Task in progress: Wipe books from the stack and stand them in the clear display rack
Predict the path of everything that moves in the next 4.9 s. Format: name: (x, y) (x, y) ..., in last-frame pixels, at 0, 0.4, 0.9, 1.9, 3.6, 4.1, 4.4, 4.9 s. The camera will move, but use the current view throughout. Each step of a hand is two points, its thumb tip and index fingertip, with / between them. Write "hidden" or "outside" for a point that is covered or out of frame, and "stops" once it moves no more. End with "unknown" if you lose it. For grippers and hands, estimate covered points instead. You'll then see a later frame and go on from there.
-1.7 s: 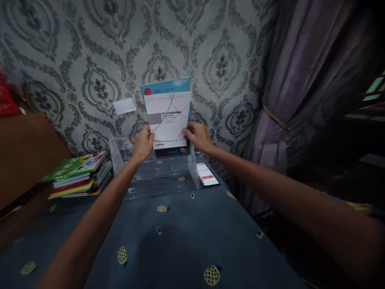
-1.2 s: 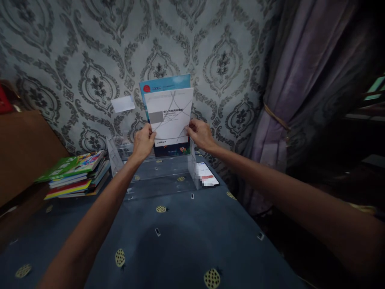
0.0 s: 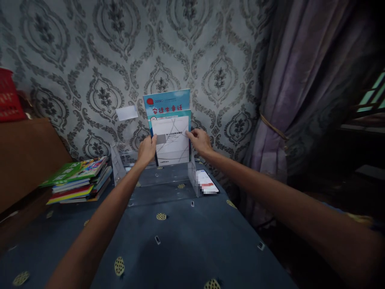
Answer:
green illustrated storybook: (75, 171) (75, 171) (75, 171) (75, 171) hidden (66, 204) (74, 225) (88, 257)
left hand: (155, 136)/(156, 143) (155, 136)/(156, 141) (155, 137)/(156, 139) (141, 162)/(139, 156) unknown
right hand: (186, 132)/(189, 137) (186, 132)/(191, 139) (187, 133)/(190, 139) (188, 156)/(188, 155) unknown

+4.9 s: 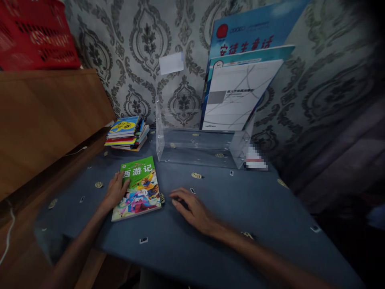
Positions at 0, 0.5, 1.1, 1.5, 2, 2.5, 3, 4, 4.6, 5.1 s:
green illustrated storybook: (137, 187) (191, 204) (217, 196) (215, 194) (216, 192) (216, 193) (222, 196) (232, 195) (223, 194) (217, 193)
left hand: (128, 179)/(124, 172) (174, 192)/(170, 177) (199, 183)/(193, 169) (200, 181)/(194, 168) (191, 177)/(191, 165) (191, 177)/(192, 168) (215, 175)/(220, 170) (236, 227)/(252, 233) (211, 190)/(217, 187) (183, 172)/(193, 171)
right hand: (173, 200)/(168, 199) (207, 187)/(202, 184) (225, 178)/(218, 172) (226, 176)/(219, 169) (194, 175)/(186, 167) (225, 174)/(214, 168) (232, 166)/(223, 160) (230, 165)/(223, 161) (229, 171)/(220, 166) (227, 173)/(219, 166)

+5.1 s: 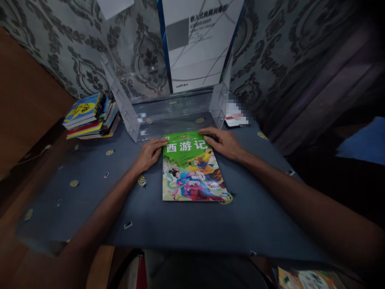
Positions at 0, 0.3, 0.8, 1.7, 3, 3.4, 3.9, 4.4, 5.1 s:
green illustrated storybook: (191, 165) (190, 165) (190, 166) (190, 165) (190, 167) (181, 179) (162, 183) (166, 179) (168, 178)
left hand: (160, 149)/(170, 145) (156, 167)/(170, 162) (156, 206)/(172, 203) (156, 207)/(173, 203) (164, 146)/(162, 137) (164, 152)/(167, 144) (181, 163)/(182, 155) (194, 184)/(192, 171) (191, 181)/(192, 172)
right hand: (205, 138)/(197, 133) (204, 139)/(196, 133) (204, 139)/(196, 133) (183, 224)/(186, 184) (193, 148)/(195, 135) (193, 158)/(194, 149) (207, 152)/(197, 149) (207, 153)/(198, 153) (209, 150)/(202, 156)

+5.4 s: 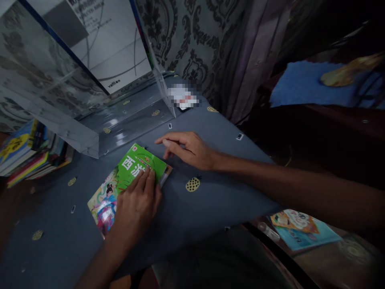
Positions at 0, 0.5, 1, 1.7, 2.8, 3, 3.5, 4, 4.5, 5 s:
green illustrated storybook: (128, 189) (129, 194) (135, 191) (146, 172) (142, 168) (143, 168) (142, 168) (144, 172) (142, 174) (131, 165)
left hand: (156, 183)/(157, 171) (139, 181)/(140, 173) (112, 189)/(113, 180) (123, 178)/(122, 177) (152, 204)/(156, 190) (149, 205)/(155, 189) (154, 205)/(157, 191) (121, 172)/(115, 159) (117, 167)/(117, 160) (93, 164)/(98, 145)
right hand: (162, 141)/(154, 147) (161, 164)/(169, 175) (157, 149)/(151, 148) (152, 136)/(145, 136) (168, 174)/(162, 174) (168, 176)/(165, 179) (173, 191)/(180, 198) (159, 167)/(158, 170) (156, 164)/(149, 158) (146, 152)/(148, 148)

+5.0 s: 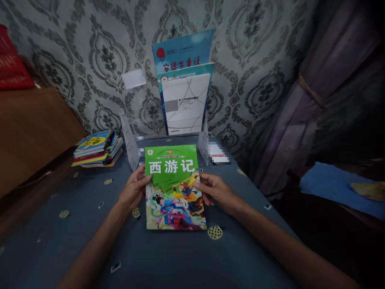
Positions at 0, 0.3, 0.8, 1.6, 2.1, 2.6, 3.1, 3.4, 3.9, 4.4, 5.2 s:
green illustrated storybook: (174, 187) (176, 183) (179, 210) (181, 211) (180, 211) (179, 209) (179, 210) (178, 210) (180, 208) (179, 209) (178, 199)
left hand: (156, 175)/(156, 163) (157, 194)/(163, 178) (162, 229)/(175, 213) (162, 229)/(176, 213) (163, 231)/(175, 214) (162, 229)/(175, 215) (163, 230)/(175, 217) (162, 231)/(174, 217) (162, 230)/(173, 217) (162, 229)/(175, 217) (160, 211)/(170, 198)
right hand: (191, 183)/(186, 181) (199, 179)/(193, 171) (208, 207)/(193, 202) (163, 190)/(163, 178) (181, 185)/(185, 172) (183, 200)/(184, 181) (184, 231)/(183, 197) (182, 255)/(178, 213) outside/(145, 245) outside/(176, 249) (211, 218)/(203, 197)

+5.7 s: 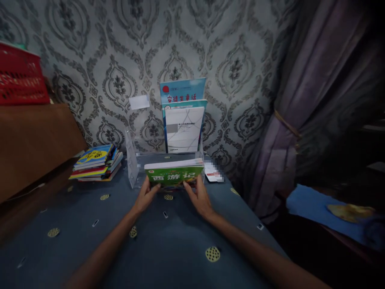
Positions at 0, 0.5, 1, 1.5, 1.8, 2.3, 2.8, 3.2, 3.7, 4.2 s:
green illustrated storybook: (174, 175) (173, 169) (179, 127) (187, 109) (185, 111) (183, 116) (183, 126) stops
left hand: (161, 183)/(158, 169) (159, 181)/(155, 168) (162, 145)/(157, 131) (167, 128)/(160, 111) (169, 130)/(163, 114) (169, 132)/(161, 120) (168, 130)/(165, 121) (168, 130)/(165, 121) (167, 126)/(165, 125) (165, 118)/(158, 102)

